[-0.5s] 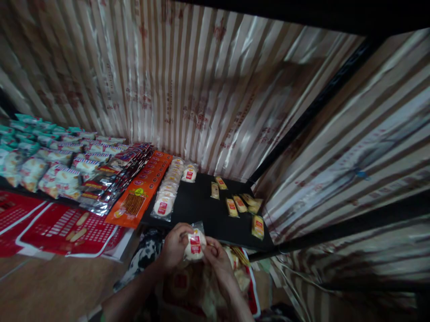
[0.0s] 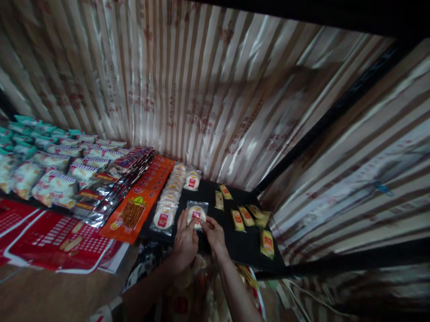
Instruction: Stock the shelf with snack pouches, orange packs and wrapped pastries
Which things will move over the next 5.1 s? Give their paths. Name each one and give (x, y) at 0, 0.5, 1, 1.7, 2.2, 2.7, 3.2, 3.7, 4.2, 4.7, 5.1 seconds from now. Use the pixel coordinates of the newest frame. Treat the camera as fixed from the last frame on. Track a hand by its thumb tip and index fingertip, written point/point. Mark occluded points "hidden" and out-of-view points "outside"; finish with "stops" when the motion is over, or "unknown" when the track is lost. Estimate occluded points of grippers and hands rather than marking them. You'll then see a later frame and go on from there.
round white pastry in clear wrapper with red label: (196, 216) (192, 195) (192, 188) stops
round white pastry in clear wrapper with red label: hidden hidden hidden hidden hidden (185, 276) (193, 277) (198, 269) (198, 243) (194, 214) (191, 202)
left hand: (191, 233)/(197, 217) (191, 215)/(194, 201) (190, 207)/(193, 194) (191, 217)/(198, 209) (181, 288)/(184, 264) (176, 291)/(180, 273) (179, 279)/(188, 270) (186, 258)/(194, 252) (187, 248)/(194, 236) (191, 233)/(197, 218) (189, 219)/(193, 205)
right hand: (201, 220)/(201, 219) (197, 199)/(197, 199) (198, 192)/(197, 192) (202, 203)/(203, 200) (202, 273)/(199, 266) unknown

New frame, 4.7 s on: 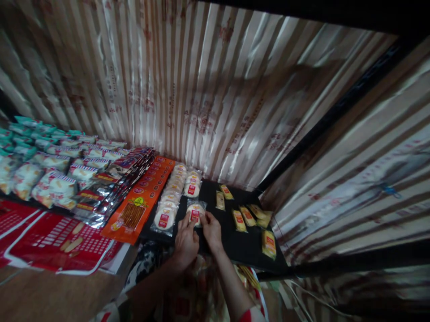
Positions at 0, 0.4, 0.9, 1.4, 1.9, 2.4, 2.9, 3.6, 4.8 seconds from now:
round white pastry in clear wrapper with red label: (195, 215) (192, 203) (192, 197) stops
round white pastry in clear wrapper with red label: hidden hidden hidden hidden hidden (177, 260) (177, 260) (177, 259) (183, 274)
left hand: (192, 234)/(198, 219) (190, 219)/(194, 206) (191, 213)/(194, 200) (193, 213)/(194, 200) (196, 245)/(204, 241) (183, 303)/(187, 280) (167, 300)/(175, 275) (169, 274)/(176, 256) (180, 280)/(181, 274)
right hand: (202, 214)/(200, 213) (199, 202)/(198, 201) (198, 196)/(198, 197) (198, 198)/(199, 198) (206, 222)/(204, 217) (195, 286)/(188, 278) (187, 294)/(183, 276) (186, 281)/(183, 268) (191, 274)/(191, 272)

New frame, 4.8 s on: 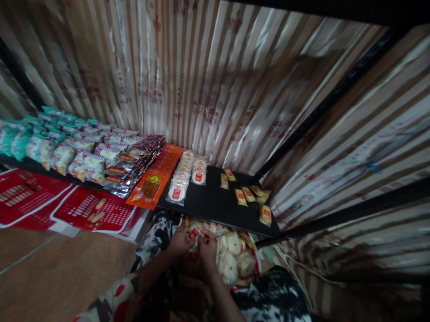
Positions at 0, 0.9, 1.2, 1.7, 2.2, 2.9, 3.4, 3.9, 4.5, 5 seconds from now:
round white pastry in clear wrapper with red label: (194, 235) (208, 218) (206, 198) (200, 185) (199, 180) stops
round white pastry in clear wrapper with red label: hidden hidden hidden hidden hidden hidden (203, 231) (202, 237) (208, 243) (211, 232)
left hand: (192, 239)/(192, 235) (197, 221)/(200, 217) (197, 214)/(202, 200) (198, 201)/(200, 189) (198, 196)/(201, 185) (198, 206)/(205, 201) (200, 239)/(203, 232) (202, 239)/(206, 234) (203, 242)/(205, 235) (205, 231)/(206, 225)
right hand: (201, 234)/(201, 234) (211, 225)/(216, 216) (209, 203)/(213, 196) (206, 188)/(208, 183) (204, 183)/(206, 179) (210, 195)/(210, 190) (208, 236)/(204, 233) (204, 235)/(200, 232) (217, 246)/(212, 250) (220, 237)/(221, 236)

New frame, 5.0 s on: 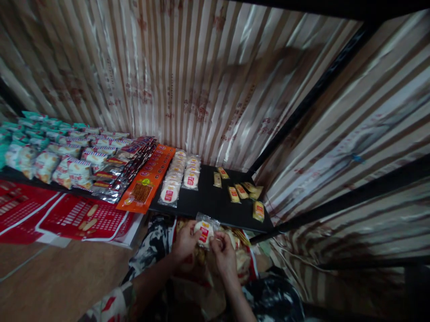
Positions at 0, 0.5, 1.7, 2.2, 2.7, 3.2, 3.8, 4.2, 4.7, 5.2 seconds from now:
round white pastry in clear wrapper with red label: (204, 233) (198, 207) (191, 188) stops
left hand: (198, 232)/(199, 225) (191, 211)/(190, 200) (189, 203)/(192, 189) (190, 200)/(192, 188) (189, 199)/(192, 188) (196, 217)/(201, 221) (199, 238)/(203, 228) (198, 238)/(202, 229) (194, 238)/(198, 226) (199, 232)/(196, 230)
right hand: (213, 237)/(214, 236) (205, 207)/(208, 204) (195, 187)/(198, 184) (195, 187)/(197, 183) (197, 191)/(198, 185) (210, 221)/(205, 220) (207, 233)/(203, 223) (204, 232)/(199, 228) (211, 240)/(207, 234) (213, 231)/(211, 227)

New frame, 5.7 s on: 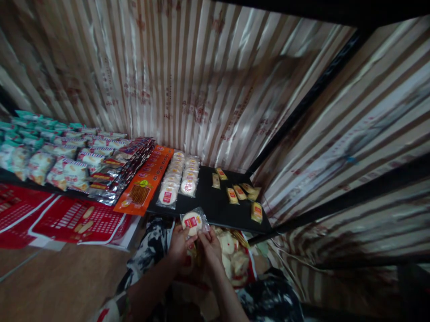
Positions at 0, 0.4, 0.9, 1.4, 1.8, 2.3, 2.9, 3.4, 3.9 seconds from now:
round white pastry in clear wrapper with red label: (193, 223) (195, 211) (189, 198) (188, 196) stops
left hand: (190, 226)/(189, 225) (193, 225)/(189, 225) (185, 216)/(190, 205) (186, 212)/(190, 201) (186, 212)/(190, 200) (185, 213)/(189, 201) (194, 256)/(199, 249) (182, 273)/(185, 253) (184, 266)/(188, 256)
right hand: (200, 231)/(201, 225) (203, 214)/(204, 211) (197, 196)/(196, 195) (196, 192)/(196, 189) (194, 193)/(196, 189) (197, 198)/(198, 194) (223, 251)/(226, 242) (217, 252)/(221, 242) (218, 254)/(222, 243)

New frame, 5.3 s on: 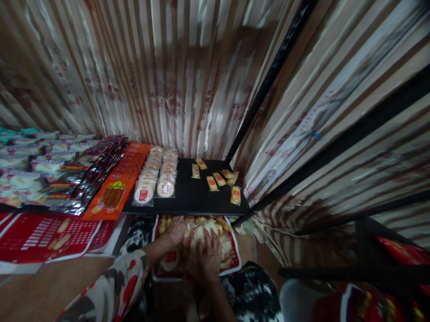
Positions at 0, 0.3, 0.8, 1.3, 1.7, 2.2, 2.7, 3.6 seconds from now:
round white pastry in clear wrapper with red label: hidden hidden (170, 234) (164, 225) (163, 204) (164, 193) stops
left hand: (186, 229)/(190, 224) (179, 232)/(187, 230) (164, 236)/(170, 232) (157, 221)/(160, 216) (151, 220)/(156, 206) (149, 214)/(156, 199) (153, 213)/(157, 199) (164, 238)/(171, 232)
right hand: (202, 241)/(205, 230) (203, 239)/(205, 230) (191, 237)/(193, 229) (169, 224)/(171, 220) (169, 202)/(171, 200) (169, 193)/(171, 192) (166, 196)/(173, 186) (189, 225)/(189, 217)

